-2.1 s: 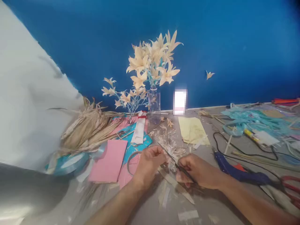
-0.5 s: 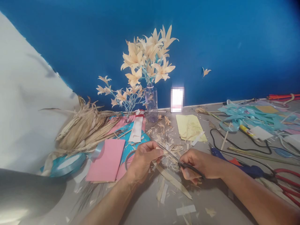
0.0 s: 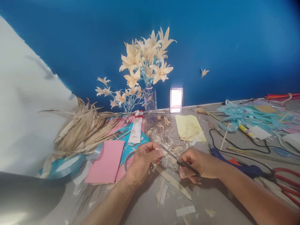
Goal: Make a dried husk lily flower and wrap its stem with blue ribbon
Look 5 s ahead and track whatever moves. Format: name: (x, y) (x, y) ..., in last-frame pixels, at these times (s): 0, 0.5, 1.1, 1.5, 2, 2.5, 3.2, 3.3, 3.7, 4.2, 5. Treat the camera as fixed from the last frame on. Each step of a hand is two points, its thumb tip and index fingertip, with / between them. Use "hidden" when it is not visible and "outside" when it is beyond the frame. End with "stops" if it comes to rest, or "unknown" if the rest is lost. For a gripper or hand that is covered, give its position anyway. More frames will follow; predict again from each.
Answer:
black-handled scissors: (180, 162) (186, 146) (187, 148) (175, 155) (171, 162) (171, 162) (171, 162) (172, 162) (179, 162) (177, 166) (177, 167)
small husk petal: (164, 153) (172, 160) (170, 152) (163, 144) (161, 143) (161, 143) (160, 144) (160, 143) (160, 146) (160, 152) (159, 153)
left hand: (164, 151)/(159, 156) (175, 160)/(170, 163) (177, 158)/(172, 158) (166, 148)/(162, 154) (165, 147)/(160, 152) (164, 147)/(159, 152) (163, 148)/(158, 152) (163, 147)/(159, 151) (159, 146)/(156, 146) (159, 149)/(155, 142) (158, 151)/(156, 144)
right hand: (176, 176)/(190, 177) (176, 163)/(178, 159) (173, 156)/(177, 153) (174, 160)/(174, 176) (171, 172)/(177, 183) (171, 173)/(177, 182) (171, 171)/(181, 186) (170, 169)/(181, 185) (181, 169)/(189, 187) (182, 176)/(191, 187) (180, 179)/(194, 192)

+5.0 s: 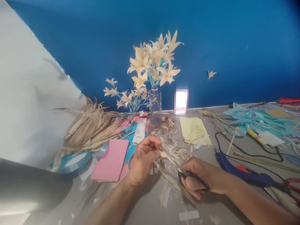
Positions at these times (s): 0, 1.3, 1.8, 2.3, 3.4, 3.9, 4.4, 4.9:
black-handled scissors: (181, 169) (181, 162) (192, 146) (192, 147) (193, 150) (194, 148) (197, 140) (193, 142)
small husk petal: (164, 154) (164, 148) (179, 155) (178, 156) (181, 161) (180, 163) hidden hidden
left hand: (163, 152)/(160, 145) (162, 147)/(159, 140) (179, 158)/(174, 153) (181, 160)/(176, 160) (183, 164)/(177, 167) (181, 166)/(176, 168) (178, 162)/(177, 166) (171, 166)/(181, 167)
right hand: (185, 181)/(199, 196) (179, 171)/(187, 182) (178, 160)/(181, 153) (178, 163)/(181, 157) (182, 169)/(181, 159) (185, 166)/(181, 161) (191, 148)/(190, 154) (188, 151)/(187, 158)

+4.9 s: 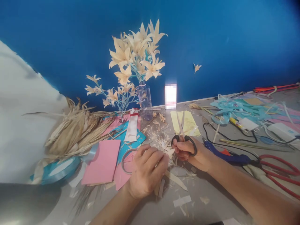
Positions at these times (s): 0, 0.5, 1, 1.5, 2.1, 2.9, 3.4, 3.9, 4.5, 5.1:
black-handled scissors: (182, 134) (184, 138) (182, 141) (183, 143) (183, 143) (183, 139) (183, 141) (183, 142) (183, 142) (187, 135)
left hand: (163, 160)/(172, 160) (169, 158)/(166, 153) (173, 157)/(170, 161) (174, 158)/(170, 162) (174, 160)/(170, 162) (175, 161)/(172, 165) (174, 160)/(172, 163) (172, 157)/(170, 161) stops
right hand: (177, 144)/(178, 150) (172, 152)/(174, 148) (175, 158)/(175, 154) (172, 160)/(173, 155) (173, 161)/(174, 156) (178, 155)/(176, 154) (175, 160)/(174, 155) (172, 160)/(172, 153) (172, 160)/(173, 154) (179, 151)/(176, 150)

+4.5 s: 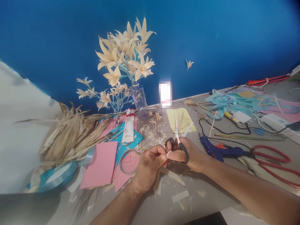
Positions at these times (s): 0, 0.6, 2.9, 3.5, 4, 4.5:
black-handled scissors: (178, 140) (181, 132) (203, 122) (216, 120) stops
small husk petal: (169, 153) (167, 154) hidden (164, 138) (169, 145) (176, 159)
right hand: (168, 158)/(168, 152) (173, 149)/(171, 148) (202, 132)/(201, 130) (220, 126)/(220, 128) (199, 136)/(195, 136) (177, 162)/(179, 158)

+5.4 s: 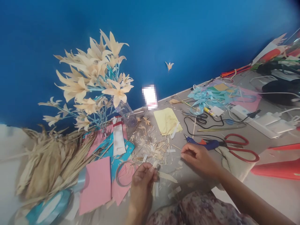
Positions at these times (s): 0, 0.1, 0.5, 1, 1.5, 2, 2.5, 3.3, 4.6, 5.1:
small husk petal: (155, 165) (155, 165) (154, 163) (152, 174) (161, 184) (164, 188) (165, 183) (165, 185) hidden hidden
left hand: (153, 167)/(152, 171) (152, 167)/(151, 171) (152, 165)/(151, 171) (149, 176)/(148, 182) (157, 184)/(159, 190) (157, 191)/(159, 196) (159, 184)/(161, 190) (159, 186)/(161, 192) (128, 175)/(133, 178) (120, 178)/(123, 180)
right hand: (183, 154)/(184, 157) (181, 155)/(183, 158) (177, 154)/(178, 157) (171, 157)/(172, 161) (173, 148)/(174, 152) (160, 157)/(162, 160) (160, 158)/(163, 162) (173, 138)/(178, 147) (173, 153)/(175, 156) (163, 151)/(166, 155)

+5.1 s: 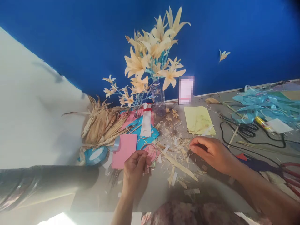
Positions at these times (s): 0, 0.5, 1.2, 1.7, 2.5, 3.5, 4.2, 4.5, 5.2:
narrow dried husk strip: hidden hidden hidden hidden (161, 140) (186, 153) (187, 154) (188, 155) (165, 150)
left hand: (145, 153)/(147, 156) (143, 135)/(145, 138) (159, 127)/(160, 132) (114, 129)/(118, 120) (157, 133)/(155, 133) (186, 146)/(182, 151) (186, 150)/(183, 154) (186, 149)/(184, 153) (164, 145)/(163, 149)
right hand: (191, 146)/(193, 151) (184, 144)/(185, 150) (184, 147)/(185, 153) (183, 148)/(185, 154) (185, 142)/(182, 144) (184, 153)/(186, 152) (183, 151)/(185, 148) (185, 150)/(185, 146) (187, 146)/(188, 144)

